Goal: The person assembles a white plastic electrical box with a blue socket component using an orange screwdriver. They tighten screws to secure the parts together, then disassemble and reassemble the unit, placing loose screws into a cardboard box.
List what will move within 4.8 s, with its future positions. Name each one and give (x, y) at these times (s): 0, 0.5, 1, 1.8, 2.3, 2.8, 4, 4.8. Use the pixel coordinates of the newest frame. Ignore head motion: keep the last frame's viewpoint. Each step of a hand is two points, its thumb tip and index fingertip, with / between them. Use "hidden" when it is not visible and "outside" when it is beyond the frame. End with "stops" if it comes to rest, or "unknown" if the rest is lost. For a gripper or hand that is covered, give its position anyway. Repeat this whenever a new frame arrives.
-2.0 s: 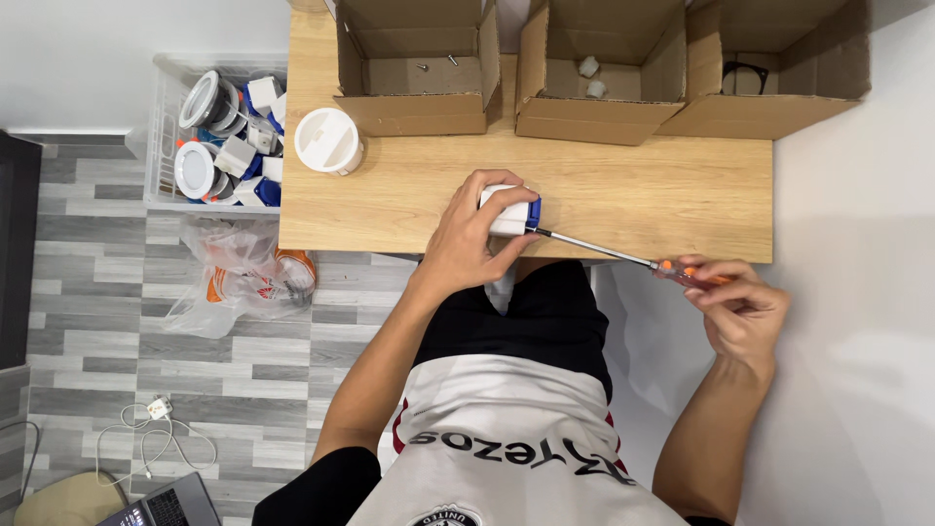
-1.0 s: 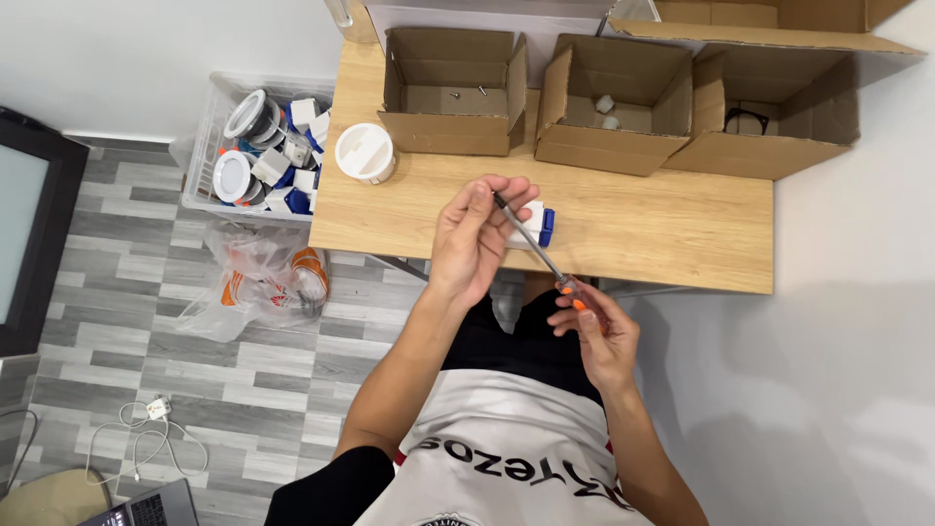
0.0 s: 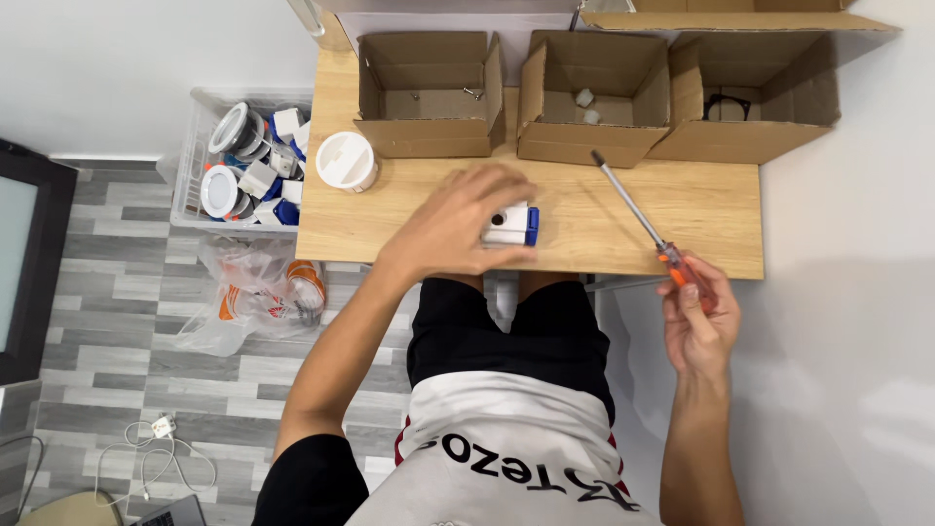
orange-handled screwdriver: (656, 238) (665, 253) (645, 262) (639, 262) stops
left hand: (533, 249)/(534, 193) (536, 247)/(529, 222) (537, 259)/(535, 220) (537, 257)/(535, 223) stops
right hand: (685, 285)/(689, 262) (745, 266)/(741, 265) (717, 265)/(721, 267) (709, 255)/(702, 276) (685, 274)/(697, 267) (698, 248)/(683, 263) (676, 287)/(702, 247) (689, 272)/(694, 236)

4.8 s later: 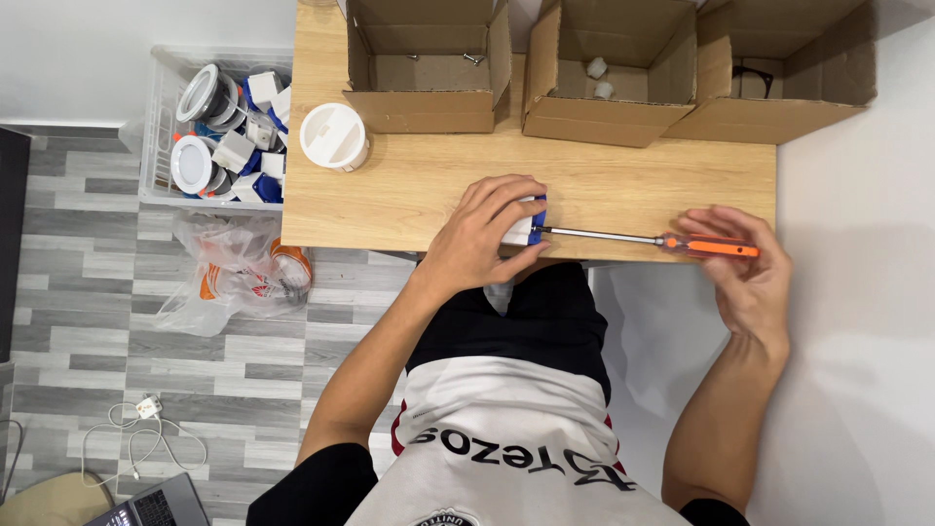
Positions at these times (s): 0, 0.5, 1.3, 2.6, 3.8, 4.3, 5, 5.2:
left hand: (548, 241)/(544, 212) (548, 240)/(544, 211) (548, 239)/(543, 211) (535, 234)/(541, 229) (527, 235)/(532, 228) (531, 239)/(531, 230) (535, 231)/(536, 227) (550, 237)/(544, 225)
right hand: (706, 259)/(712, 220) (710, 262)/(718, 249) (712, 265)/(724, 245) (701, 291)/(726, 305) (687, 288)/(709, 294) (713, 256)/(710, 242) (714, 270)/(740, 280) (719, 268)/(744, 277)

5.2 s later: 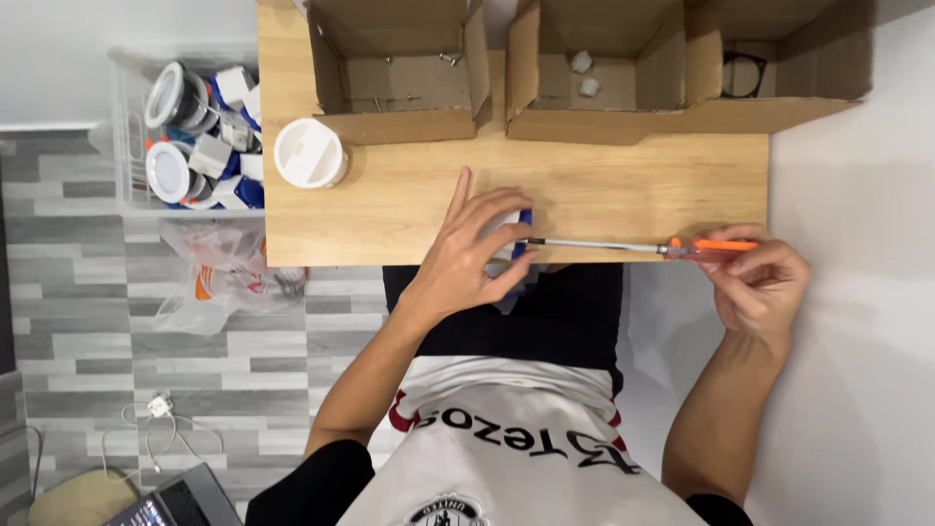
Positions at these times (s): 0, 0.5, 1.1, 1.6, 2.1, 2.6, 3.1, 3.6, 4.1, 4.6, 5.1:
orange-handled screwdriver: (646, 247) (677, 238) (680, 214) (671, 226) (663, 235) (657, 239) stops
white electrical box with blue socket: (507, 234) (503, 232) (503, 232) (506, 222) (512, 210) stops
left hand: (537, 254)/(531, 242) (491, 197)/(461, 180) (509, 227)/(500, 161) (526, 250)/(520, 193) (539, 234)/(533, 205) stops
right hand: (709, 268)/(734, 277) (724, 271)/(755, 265) (766, 234)/(766, 222) (766, 231)/(750, 225) (756, 234)/(742, 233) (750, 232)/(735, 234) (746, 229)/(725, 233) (746, 235)/(722, 243) (724, 230)/(709, 270) (710, 255)/(724, 235) (728, 226)/(702, 234)

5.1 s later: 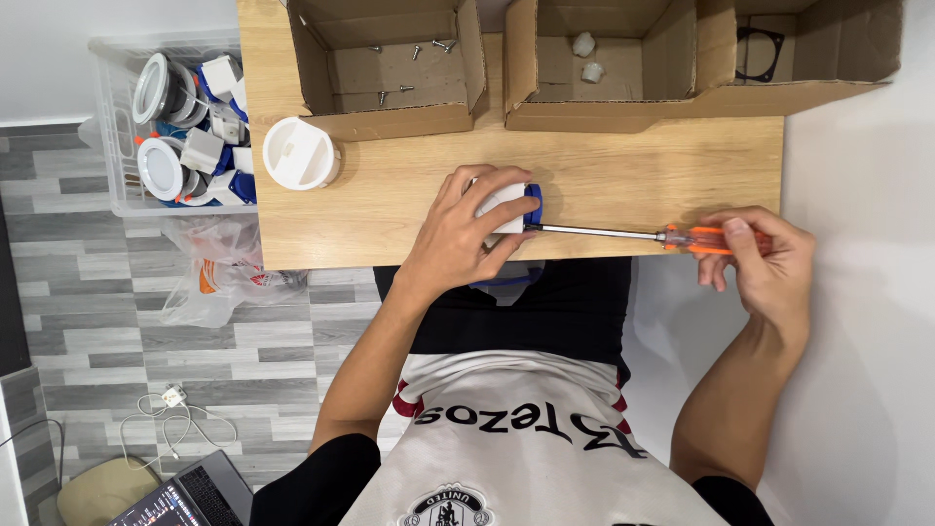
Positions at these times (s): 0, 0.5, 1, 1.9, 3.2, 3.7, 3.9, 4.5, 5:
right hand: (735, 218)/(708, 226) (715, 243)/(744, 196) (727, 218)/(700, 205) (717, 229)/(693, 237) (705, 255)/(723, 250) (707, 242)/(699, 230) (702, 249)/(714, 238) (703, 244)/(713, 230) (713, 238)/(697, 231)

